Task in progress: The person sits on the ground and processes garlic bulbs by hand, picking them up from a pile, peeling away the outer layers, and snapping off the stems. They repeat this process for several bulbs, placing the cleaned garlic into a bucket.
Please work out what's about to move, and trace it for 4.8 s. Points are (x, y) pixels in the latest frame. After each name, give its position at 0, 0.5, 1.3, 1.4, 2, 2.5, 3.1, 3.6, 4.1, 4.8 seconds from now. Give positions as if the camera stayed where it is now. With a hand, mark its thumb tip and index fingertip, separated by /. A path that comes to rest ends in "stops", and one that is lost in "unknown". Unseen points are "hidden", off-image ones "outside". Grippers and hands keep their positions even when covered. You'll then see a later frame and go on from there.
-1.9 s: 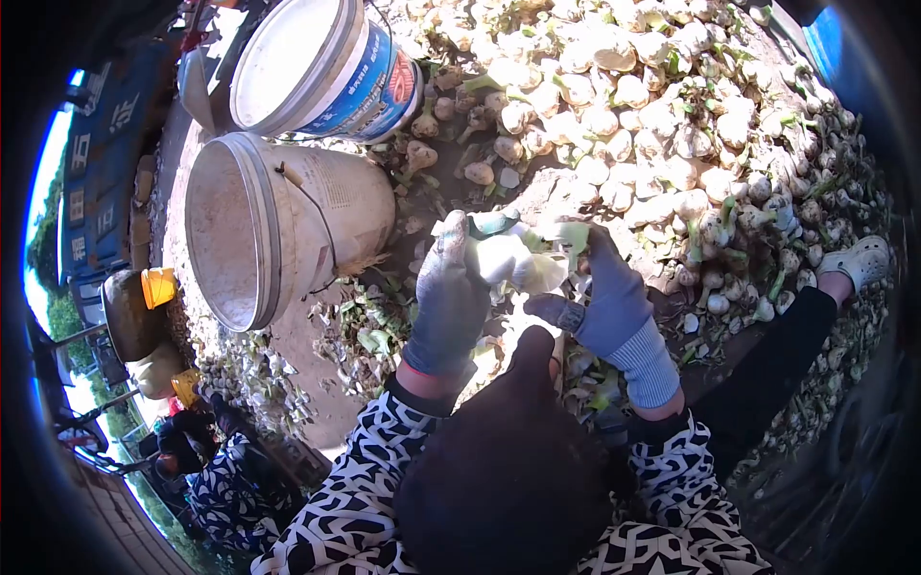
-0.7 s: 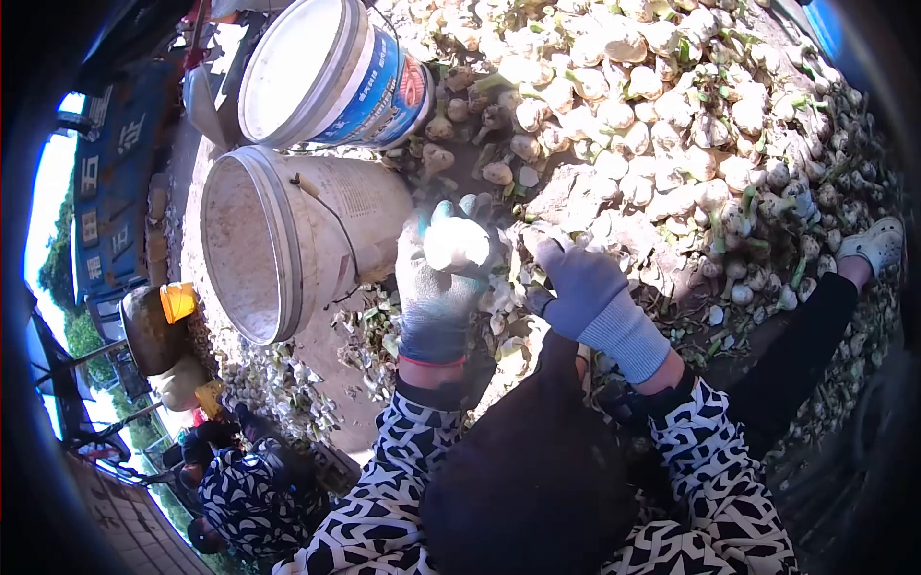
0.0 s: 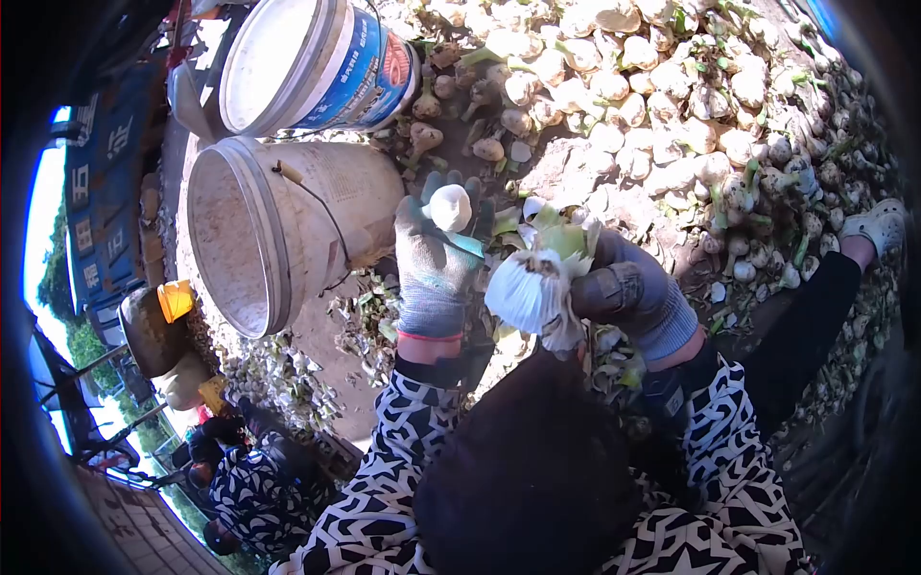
garlic bulb: (449, 208) (502, 181) hidden hidden hidden hidden hidden hidden hidden hidden
garlic bulb: hidden hidden (723, 234) (700, 252) (654, 260) (618, 283) (583, 286) (594, 331) (602, 290) (541, 249)
left hand: (407, 197)/(435, 179) (461, 158)/(491, 146) (725, 278)/(735, 199) (694, 285)/(700, 226) (653, 247)/(659, 239) (632, 251)/(647, 242) (564, 235)/(623, 219) (621, 281)/(659, 261) (589, 249)/(622, 243) (495, 210)/(546, 168)
right hand: (563, 305)/(521, 290) (671, 289)/(671, 273) (754, 239)/(746, 230) (745, 262)/(732, 253) (730, 274)/(711, 276) (631, 313)/(628, 293) (633, 348)/(628, 336) (619, 314)/(604, 323) (661, 296)/(646, 324) (647, 292)/(641, 291)

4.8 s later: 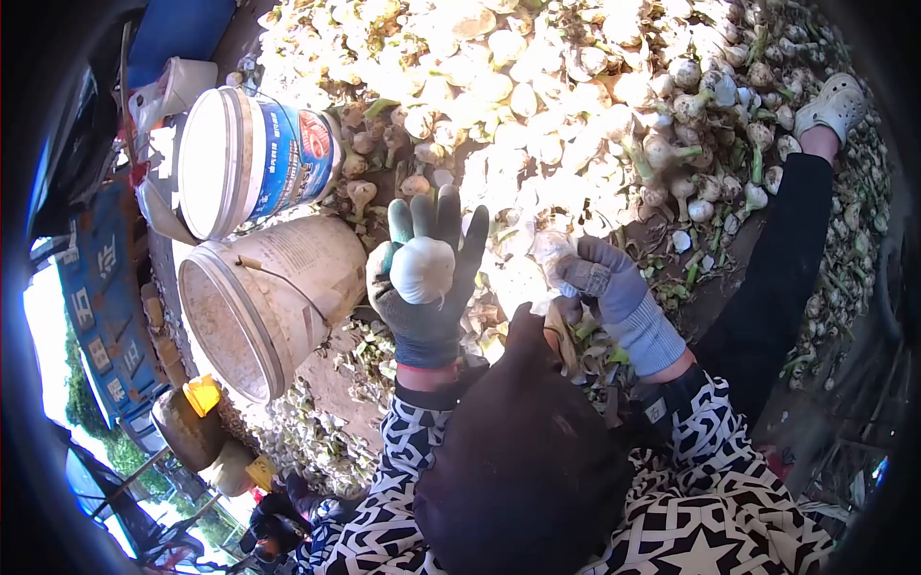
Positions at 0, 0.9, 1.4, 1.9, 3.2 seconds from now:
garlic bulb: hidden hidden (606, 197) (535, 249) (423, 229)
left hand: (377, 252)/(402, 204) (216, 337)/(196, 304) (606, 236)/(594, 161) (519, 219)/(528, 212) (464, 234)/(445, 182)
right hand: (558, 272)/(554, 273) (678, 145)/(674, 169) (639, 183)/(633, 188) (562, 272)/(534, 259) (480, 260)/(478, 263)

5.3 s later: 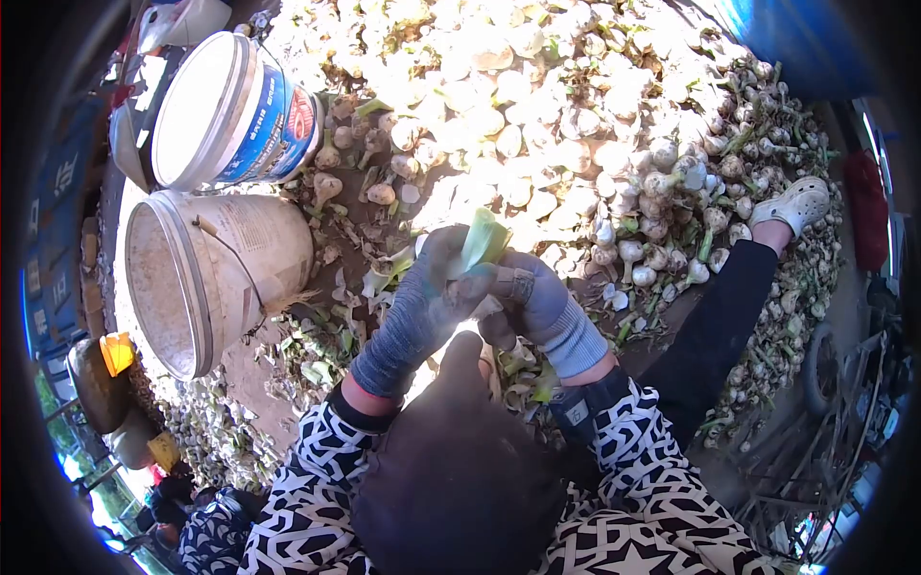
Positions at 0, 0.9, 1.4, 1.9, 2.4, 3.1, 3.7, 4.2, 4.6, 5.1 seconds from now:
garlic bulb: (469, 280) (163, 291) hidden hidden hidden hidden hidden hidden hidden hidden
garlic bulb: hidden hidden (485, 261) (469, 265) (462, 295) (450, 306) (450, 319) (458, 315) (465, 303) (423, 272)
left hand: (471, 255)/(475, 233) (154, 296)/(126, 283) (494, 301)/(484, 243) (483, 300)/(461, 236) (457, 274)/(458, 239) (440, 314)/(468, 264) (400, 303)/(460, 279) (438, 290)/(468, 278) (454, 300)/(469, 273) (410, 253)/(436, 239)
right hand: (489, 268)/(463, 267) (540, 331)/(555, 296) (509, 234)/(504, 245) (498, 256)/(493, 253) (486, 310)/(480, 318) (563, 264)/(534, 281) (523, 274)/(523, 277) (475, 321)/(498, 328) (511, 294)/(500, 288) (548, 304)/(529, 281)

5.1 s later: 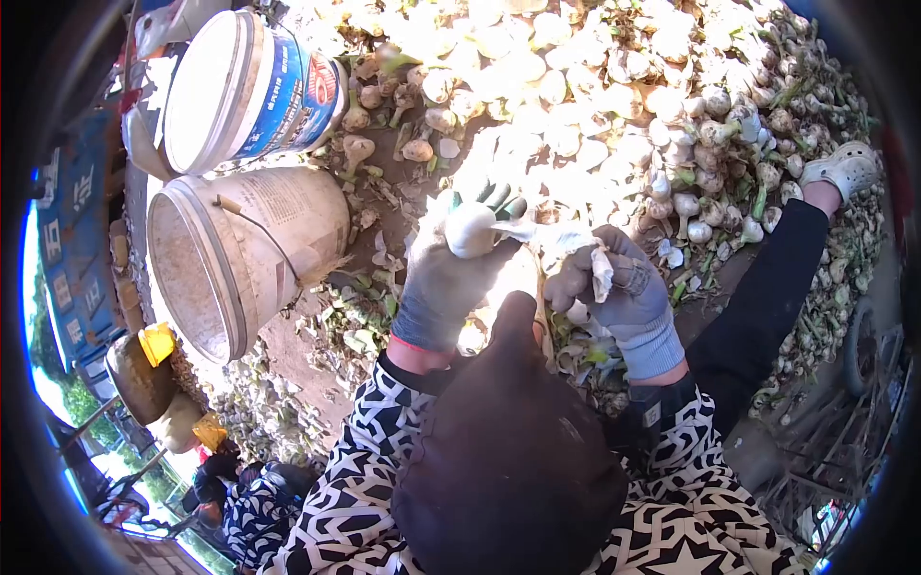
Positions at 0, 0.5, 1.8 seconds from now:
left hand: (454, 209)/(482, 193) (459, 195)/(498, 188) (594, 259)/(590, 191)
right hand: (614, 264)/(594, 237) (554, 284)/(566, 258) (609, 210)/(607, 207)

